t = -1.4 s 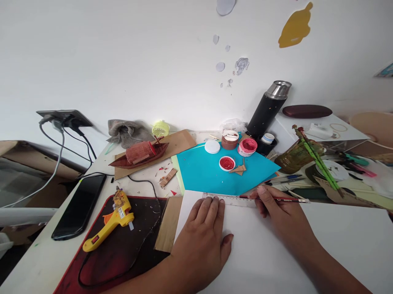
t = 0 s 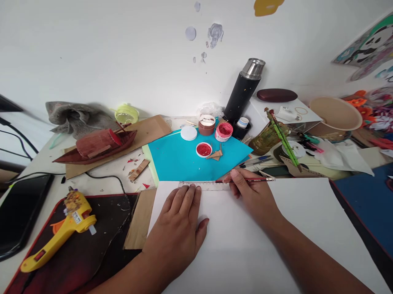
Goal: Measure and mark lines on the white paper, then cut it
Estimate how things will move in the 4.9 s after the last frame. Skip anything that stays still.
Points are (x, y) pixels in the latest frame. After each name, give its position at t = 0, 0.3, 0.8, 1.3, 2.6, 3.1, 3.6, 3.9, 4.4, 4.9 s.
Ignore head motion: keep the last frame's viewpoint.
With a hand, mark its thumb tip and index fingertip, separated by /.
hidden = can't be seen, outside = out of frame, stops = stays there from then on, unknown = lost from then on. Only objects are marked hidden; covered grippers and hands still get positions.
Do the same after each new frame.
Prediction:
red pencil: (243, 180) (243, 180) (244, 179) (244, 179) (244, 179) (248, 176) (214, 166) (204, 164) (200, 169) (200, 170)
right hand: (230, 168)/(225, 184) (230, 168)/(224, 184) (231, 168)/(225, 184) (229, 168)/(225, 184) (230, 167)/(224, 184) (236, 164)/(226, 179) (200, 152)/(200, 174) (189, 151)/(191, 173) (185, 156)/(188, 176) (186, 158)/(188, 176)

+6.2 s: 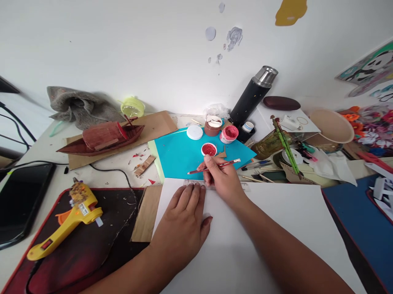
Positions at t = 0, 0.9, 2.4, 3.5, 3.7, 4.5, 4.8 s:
red pencil: (214, 167) (225, 166) (220, 164) (217, 164) (218, 164) (229, 165) (246, 171)
clear plastic ruler: (217, 185) (196, 186) (192, 181) (193, 182) (193, 182) (195, 186) (199, 188)
left hand: (210, 213)/(204, 188) (195, 216)/(187, 189) (191, 213)/(185, 187) (190, 211)/(185, 187) (190, 211)/(184, 186) stops
right hand: (205, 151)/(199, 171) (216, 149)/(207, 169) (209, 152)/(204, 168) (208, 151)/(204, 168) (208, 151)/(203, 169) (223, 148)/(212, 167) (240, 157)/(227, 173)

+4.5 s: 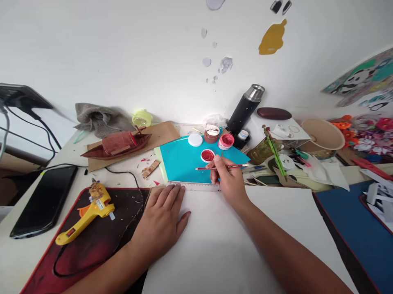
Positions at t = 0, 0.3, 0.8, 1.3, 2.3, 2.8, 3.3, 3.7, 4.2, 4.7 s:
red pencil: (221, 167) (236, 173) (248, 176) (249, 177) (247, 174) (247, 174) (247, 174) (247, 174) (248, 175) (245, 178)
clear plastic ruler: (193, 187) (196, 187) (199, 186) (211, 191) stops
left hand: (187, 209)/(185, 189) (186, 209)/(186, 188) (187, 208)/(186, 188) (206, 215)/(200, 192) (211, 215)/(202, 189) stops
right hand: (215, 153)/(208, 170) (229, 160)/(221, 175) (240, 163)/(230, 176) (244, 164)/(232, 177) (240, 162)/(231, 175) (239, 162)/(231, 174) (239, 162)/(231, 176) (240, 162)/(232, 175) (241, 163)/(232, 176) (238, 167)/(230, 180)

